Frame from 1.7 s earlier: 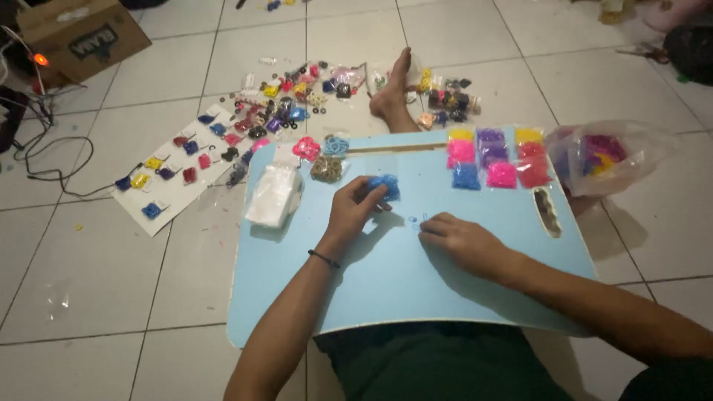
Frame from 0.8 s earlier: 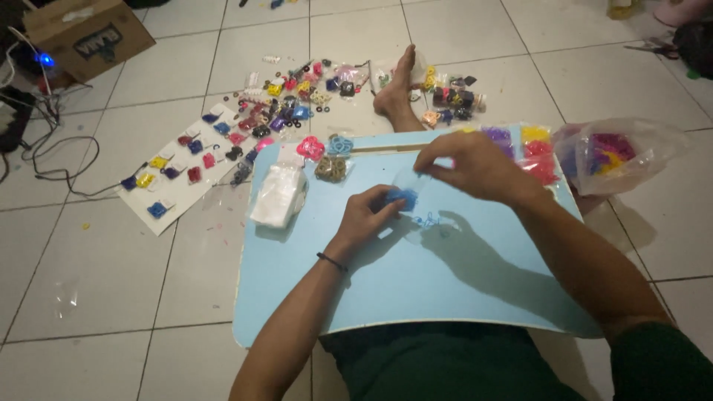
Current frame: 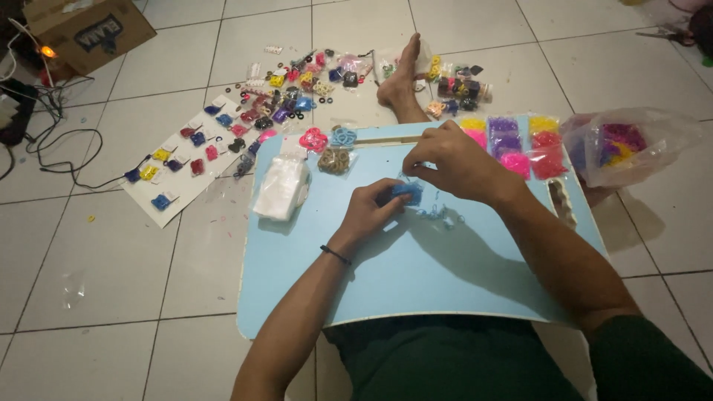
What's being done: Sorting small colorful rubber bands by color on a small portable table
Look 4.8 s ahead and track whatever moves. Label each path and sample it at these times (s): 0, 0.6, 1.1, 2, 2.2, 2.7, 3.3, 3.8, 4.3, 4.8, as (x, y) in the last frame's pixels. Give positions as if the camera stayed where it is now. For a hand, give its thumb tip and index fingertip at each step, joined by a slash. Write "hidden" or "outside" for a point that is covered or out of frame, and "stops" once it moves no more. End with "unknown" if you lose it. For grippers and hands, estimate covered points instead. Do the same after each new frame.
small clear bag of blue rubber bands: (409, 192) (406, 192) (407, 193) (409, 196) (409, 196) (401, 187) (396, 180) stops
bunch of loose blue rubber bands: (438, 215) (438, 215) (438, 215) (438, 215) (438, 215) (438, 215) (429, 213) (429, 217) (430, 222) (435, 231)
left hand: (406, 202)/(408, 191) (405, 202)/(406, 193) (404, 202)/(408, 191) (403, 204)/(408, 191) (405, 203)/(410, 191) (403, 195)/(403, 184) (397, 185)/(397, 175) (391, 178)/(390, 169) stops
right hand: (414, 171)/(405, 170) (406, 180)/(421, 181) (405, 189)/(421, 187) (407, 193)/(405, 190) (407, 187)/(409, 185) (442, 192)/(436, 153) (422, 254)/(436, 207) (415, 225)/(405, 205) (444, 238)/(421, 223) (448, 236)/(440, 231)

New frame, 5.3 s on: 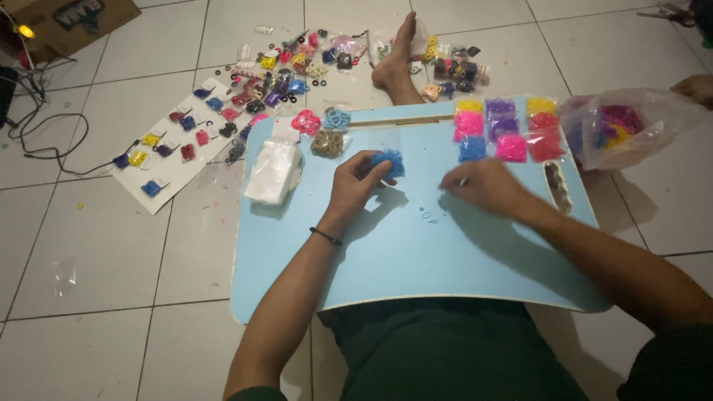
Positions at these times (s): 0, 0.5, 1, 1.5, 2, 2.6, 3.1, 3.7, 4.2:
small clear bag of blue rubber bands: (388, 163) (401, 174) (402, 174) (404, 175) (376, 149) (373, 149) (380, 154) (382, 155) (391, 165)
bunch of loose blue rubber bands: (429, 216) (429, 216) (429, 216) (429, 216) (429, 216) (418, 199) hidden hidden hidden
left hand: (389, 166)/(389, 159) (402, 183)/(402, 171) (403, 184)/(401, 174) (404, 185)/(404, 175) (376, 156)/(372, 147) (373, 155)/(372, 147) (381, 159)/(378, 151) (385, 161)/(382, 151) (395, 174)/(392, 161)
right hand: (449, 194)/(442, 187) (419, 149)/(404, 147) (413, 145)/(405, 146) (415, 153)/(419, 153) (419, 235)/(423, 187) (429, 230)/(412, 216) (418, 218)/(407, 197) (430, 228)/(429, 227) (421, 130)/(412, 123)

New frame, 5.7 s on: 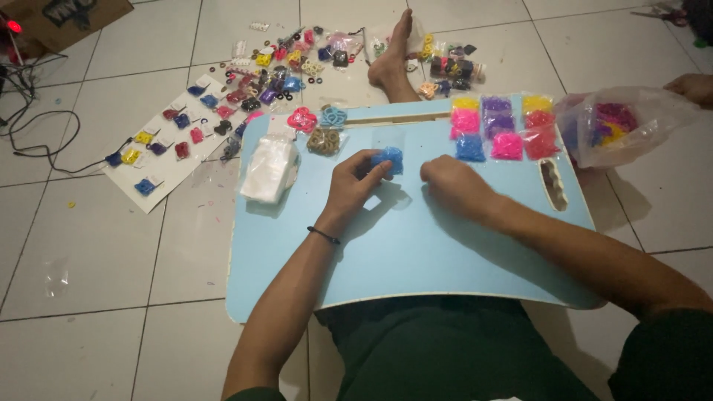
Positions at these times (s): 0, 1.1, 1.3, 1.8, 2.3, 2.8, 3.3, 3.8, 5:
small clear bag of blue rubber bands: (388, 159) (390, 162) (391, 161) (397, 168) (396, 171) (393, 172) (401, 187) (402, 189) (404, 193)
left hand: (389, 167)/(388, 157) (393, 171)/(392, 160) (392, 170)/(391, 159) (397, 179)/(395, 165) (396, 180)/(397, 168) (397, 179)/(396, 170) (395, 173)/(394, 168) (394, 173)/(395, 169) (397, 181)/(397, 171)
right hand: (429, 180)/(421, 174) (426, 220)/(416, 213) (413, 229)/(413, 223) (414, 142)/(413, 138) (400, 153)/(400, 152) (401, 159)/(399, 152) (407, 174)/(405, 168) (410, 176)/(409, 171) (413, 179)/(409, 175)

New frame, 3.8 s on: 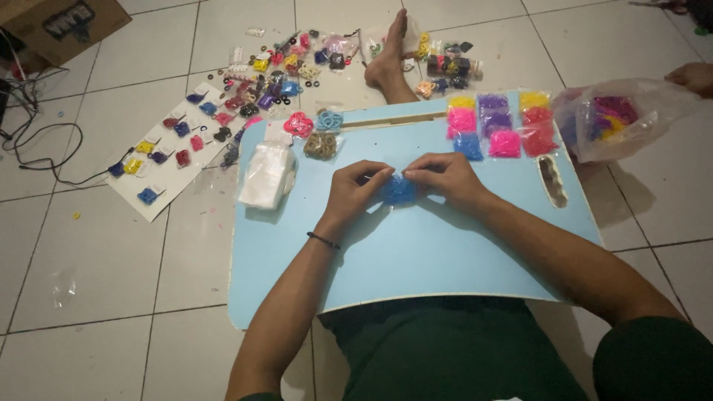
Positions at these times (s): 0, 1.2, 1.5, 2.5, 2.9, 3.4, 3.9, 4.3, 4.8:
left hand: (389, 173)/(390, 170) (393, 181)/(392, 171) (397, 184)/(394, 182) (395, 179)/(391, 178) (393, 177)/(390, 178) (394, 178)/(388, 171) (395, 179)/(392, 181) (395, 178)/(391, 179) (403, 182)/(400, 180)
right hand: (405, 176)/(404, 171) (409, 179)/(405, 175) (404, 185)/(401, 179) (404, 182)/(402, 180) (413, 175)/(409, 174) (410, 176)/(409, 175) (415, 171)/(413, 171) (418, 165)/(414, 167) (407, 185)/(398, 169)

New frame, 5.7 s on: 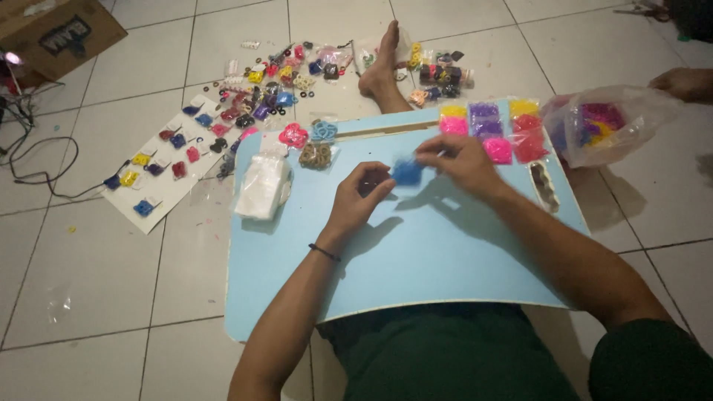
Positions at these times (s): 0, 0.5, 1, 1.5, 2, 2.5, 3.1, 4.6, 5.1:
small clear bag of blue rubber bands: (407, 172) (431, 170) (407, 198) (410, 199) (401, 192) (429, 170) (476, 128) stops
left hand: (396, 185)/(389, 171) (397, 182)/(392, 162) (398, 186)/(396, 186) (395, 187)/(394, 188) (387, 182)/(386, 183) (387, 179)/(386, 180) (391, 178)/(390, 182) (220, 263)/(244, 260) (235, 270)/(224, 265)
right hand: (420, 161)/(419, 151) (440, 152)/(438, 149) (411, 188)/(407, 176) (418, 180)/(416, 176) (433, 162)/(431, 157) (443, 154)/(442, 152) (491, 112)/(493, 108) (399, 223)/(417, 227) (531, 134)/(523, 128)

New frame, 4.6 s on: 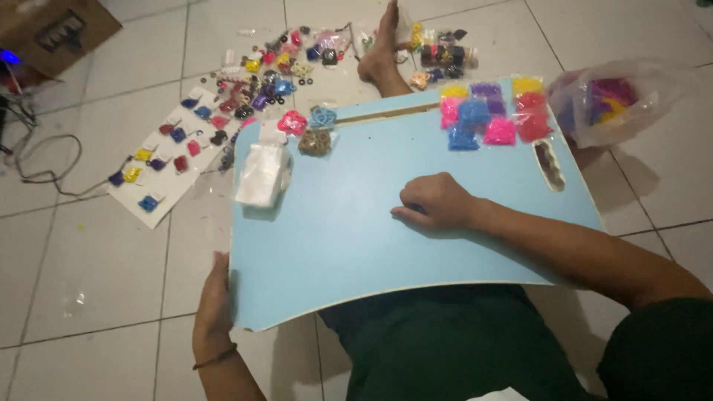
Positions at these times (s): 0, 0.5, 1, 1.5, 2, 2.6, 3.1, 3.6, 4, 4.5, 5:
large plastic bag of mixed rubber bands: (613, 102) (613, 102) (615, 113) (603, 105) (610, 99) (607, 101) (608, 95) (602, 93) (604, 90) (606, 95) (595, 100)
clump of magenta rubber bands: hidden hidden hidden hidden hidden hidden hidden (625, 65) (636, 57) (645, 64) (645, 41)
left hand: (219, 257)/(243, 253) (234, 264)/(223, 259) (255, 178)/(237, 157) (329, 166)/(327, 152) (334, 170)/(335, 156) stops
right hand: (395, 212)/(413, 217) (531, 117)/(522, 111) (596, 134)/(598, 106) (571, 119)/(597, 99) (577, 123)/(589, 114) (588, 108)/(591, 100) (608, 106)/(616, 78) (626, 73)/(621, 62) (637, 59)/(637, 50) (644, 66)/(644, 59) (645, 48)/(643, 34)

